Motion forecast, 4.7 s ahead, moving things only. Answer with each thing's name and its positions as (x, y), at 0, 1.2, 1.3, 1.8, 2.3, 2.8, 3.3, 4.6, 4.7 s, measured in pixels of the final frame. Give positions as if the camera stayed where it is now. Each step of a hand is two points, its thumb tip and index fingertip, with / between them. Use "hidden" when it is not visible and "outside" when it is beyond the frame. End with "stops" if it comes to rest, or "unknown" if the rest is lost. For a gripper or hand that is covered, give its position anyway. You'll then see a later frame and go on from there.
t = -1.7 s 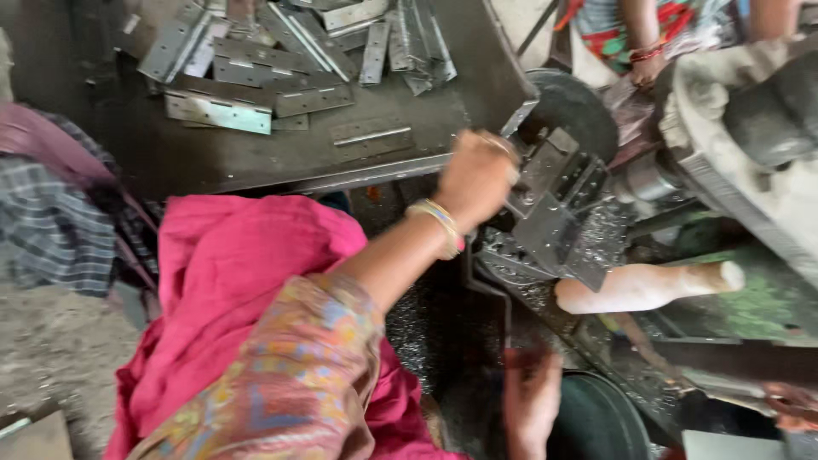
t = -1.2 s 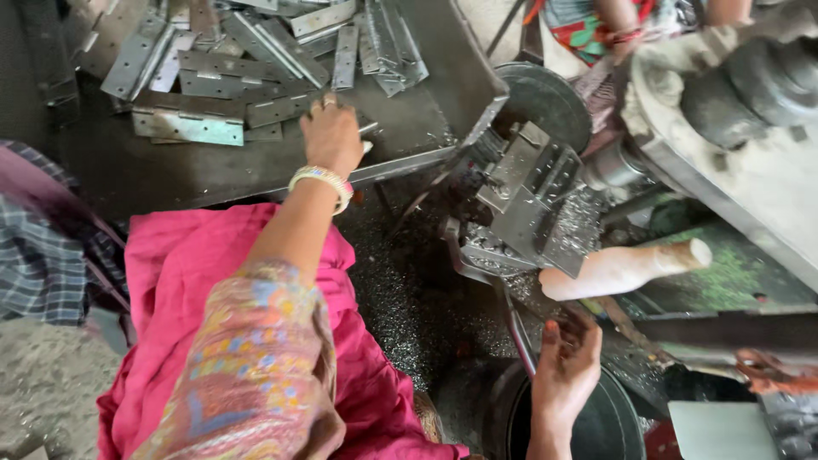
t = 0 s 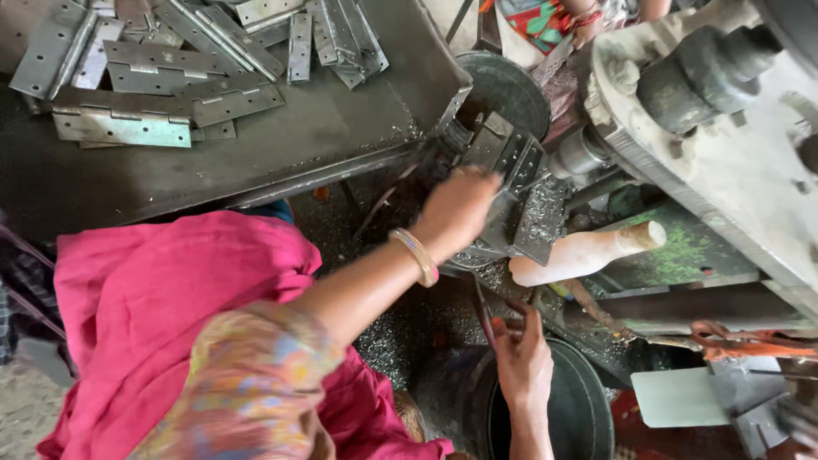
steel butt hinge: (492, 198) (517, 194) (514, 186) (518, 178) (519, 165) (513, 189) (511, 199) (505, 200) (506, 194)
bent metal lever handle: (481, 300) (462, 307) (468, 306) (476, 300) (476, 302) (491, 317) (491, 317) (463, 309) (475, 300)
left hand: (475, 181)/(481, 173) (482, 226)/(480, 209) (473, 229)/(470, 216) (487, 224)/(485, 209) (501, 202)/(494, 190) (492, 226)/(492, 203) (514, 224)/(510, 210) (486, 230)/(483, 216) (485, 227)/(482, 216)
right hand: (497, 321)/(514, 305) (454, 341)/(463, 338) (465, 343)/(472, 340) (469, 340)/(476, 337) (467, 342)/(479, 342) (508, 320)/(535, 303) (523, 311)/(542, 296) (455, 344)/(462, 343) (472, 341)/(479, 338)

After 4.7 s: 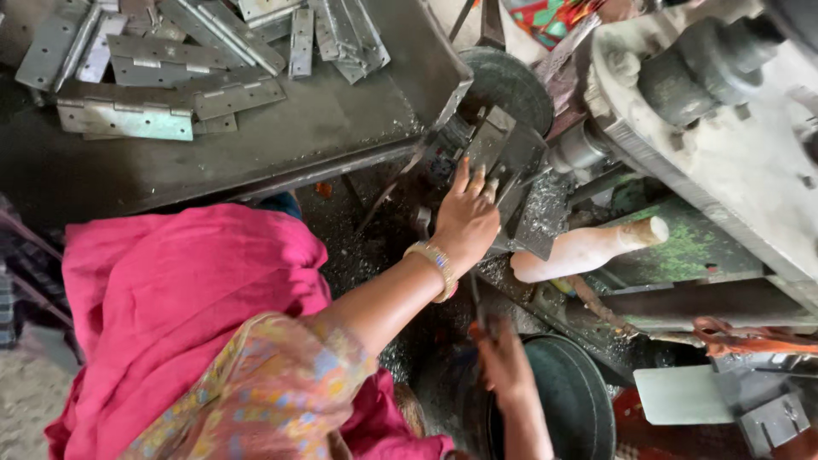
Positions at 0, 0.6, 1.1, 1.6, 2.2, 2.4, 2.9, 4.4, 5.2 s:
steel butt hinge: (506, 187) (520, 168) (521, 152) hidden hidden hidden hidden hidden hidden
steel butt hinge: (235, 92) (235, 92) (235, 92) (235, 92) (285, 104) (391, 119) (499, 215) (521, 165) (503, 217)
bent metal lever handle: (476, 294) (474, 299) (470, 294) (485, 290) (485, 290) (485, 290) (489, 300) (464, 303) (491, 304)
left hand: (486, 221)/(483, 210) (497, 209)/(497, 187) (511, 186)/(508, 163) (380, 125)/(378, 125) (308, 99)/(307, 97) (392, 127)/(394, 125) (485, 245)/(480, 222) (501, 209)/(497, 197) (485, 233)/(500, 220)
right hand: (473, 335)/(480, 332) (472, 334)/(483, 328) (466, 334)/(479, 327) (529, 312)/(544, 299) (524, 293)/(544, 280) (517, 292)/(538, 281) (505, 302)/(527, 285) (456, 334)/(463, 331) (516, 301)/(535, 284)

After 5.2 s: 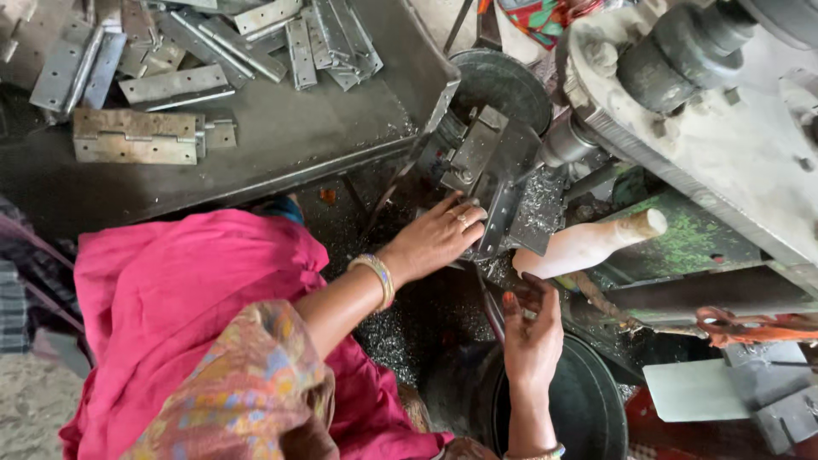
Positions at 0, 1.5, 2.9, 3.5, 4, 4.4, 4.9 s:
steel butt hinge: (492, 215) (501, 174) hidden hidden hidden hidden hidden
shiny tarnished butt hinge: (135, 137) (135, 137) (135, 137) (203, 137) (185, 148) (223, 135) (485, 203)
grey steel butt hinge: (176, 89) (176, 89) (176, 89) (231, 90) stops
bent metal lever handle: (488, 302) (465, 303) (478, 292) stops
left hand: (481, 232)/(495, 218) (484, 216)/(475, 209) (364, 131)/(362, 130) (246, 137)/(225, 111) (201, 144)/(194, 136) (272, 122)/(256, 108) (476, 229)/(480, 221)
right hand: (512, 298)/(532, 280) (461, 337)/(472, 332) (513, 311)/(519, 299) (535, 290)/(548, 275) (508, 297)/(518, 275) (502, 296)/(516, 274) (500, 305)/(515, 281)

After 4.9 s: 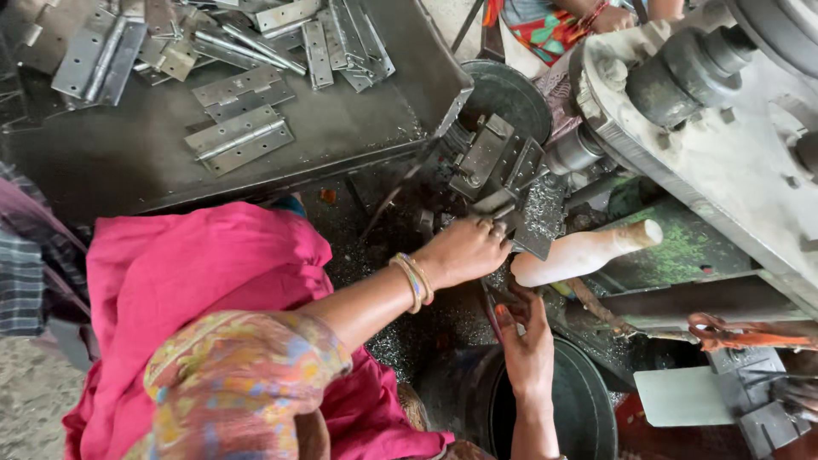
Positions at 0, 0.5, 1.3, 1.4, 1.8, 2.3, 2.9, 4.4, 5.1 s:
shiny tarnished butt hinge: (496, 208) (511, 182) (507, 175) (511, 167) (515, 163) (516, 167) (516, 159) (507, 188) (514, 171)
bent metal lever handle: (489, 304) (485, 296) (476, 304) (461, 311) (467, 304) (461, 312) (460, 311) (461, 311) (474, 305)
left hand: (480, 235)/(483, 227) (498, 248)/(480, 232) (476, 243)/(470, 237) (481, 237)/(470, 235) (485, 226)/(475, 222) (489, 212)/(484, 195) (496, 203)/(489, 189) (487, 225)/(486, 213) (501, 212)/(498, 197)
right hand: (500, 309)/(514, 287) (497, 316)/(512, 293) (468, 338)/(469, 349) (454, 335)/(460, 344) (472, 344)/(467, 351) (454, 338)/(460, 342) (439, 347)/(448, 350) (449, 343)/(450, 350) (473, 340)/(475, 346)

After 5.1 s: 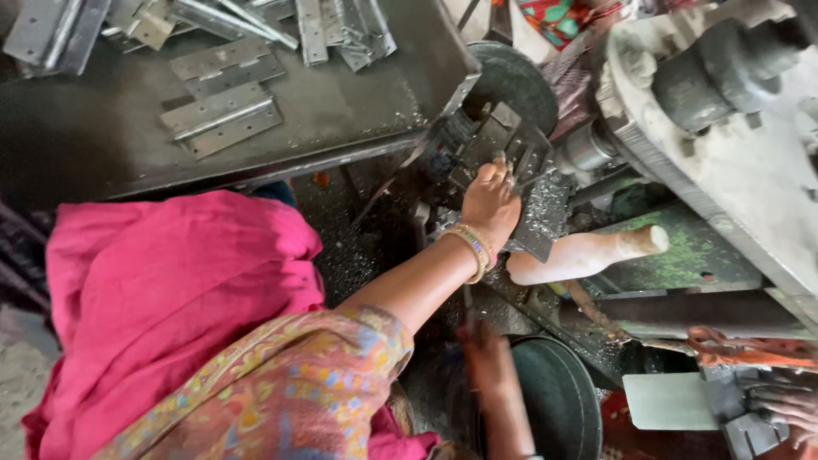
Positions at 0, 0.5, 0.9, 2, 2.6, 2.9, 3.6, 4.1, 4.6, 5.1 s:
steel butt hinge: (221, 119) (221, 119) (221, 119) (276, 113) (500, 200) (512, 184) (511, 169) (511, 167) stops
left hand: (501, 207)/(498, 191) (502, 204)/(500, 191) (516, 183)/(512, 159) (288, 100)/(297, 99) (487, 234)/(480, 223) (488, 239)/(473, 232) (488, 220)/(484, 207) (484, 219)/(477, 214) (487, 222)/(475, 223) (489, 217)/(481, 208)
right hand: (464, 336)/(466, 342) (446, 330)/(452, 336) (459, 337)/(461, 339) (513, 304)/(523, 299) (480, 317)/(501, 295) (471, 322)/(490, 301) (445, 330)/(448, 336) (450, 325)/(451, 339) (453, 328)/(453, 338) (461, 338)/(461, 344)

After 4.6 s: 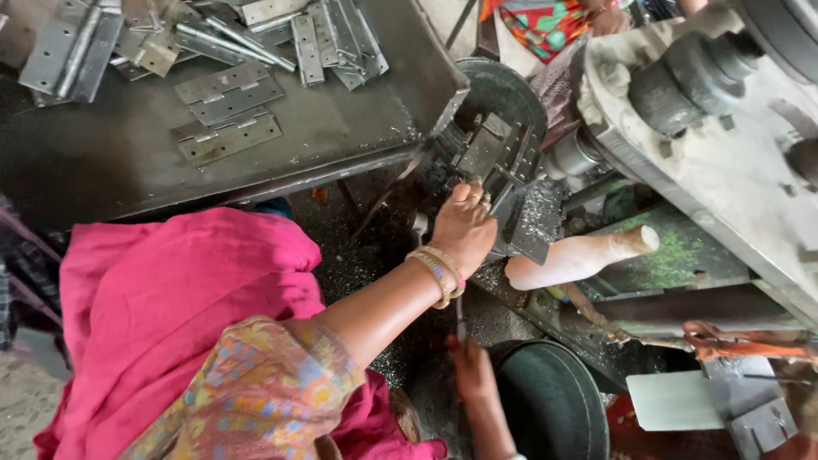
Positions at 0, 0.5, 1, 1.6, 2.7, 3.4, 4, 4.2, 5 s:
steel butt hinge: (509, 172) (509, 172) (514, 163) (501, 213) (501, 196) (511, 174) (514, 167) (514, 163) hidden
bent metal lever handle: (459, 307) (468, 305) (472, 302) (486, 309) (455, 312) (476, 305) (456, 309) (474, 303) (478, 297)
left hand: (484, 229)/(472, 232) (486, 225)/(477, 216) (502, 202)/(494, 186) (481, 246)/(489, 219) (480, 234)/(479, 214) (488, 218)/(489, 202) (489, 211)/(492, 198) (496, 203)/(500, 179) (254, 86)/(211, 55)
right hand: (456, 336)/(456, 346) (464, 346)/(464, 352) (473, 348)/(472, 351) (517, 309)/(534, 301) (436, 344)/(444, 348) (473, 342)/(470, 343) (449, 339)/(453, 339) (475, 344)/(471, 339) (526, 314)/(532, 304)

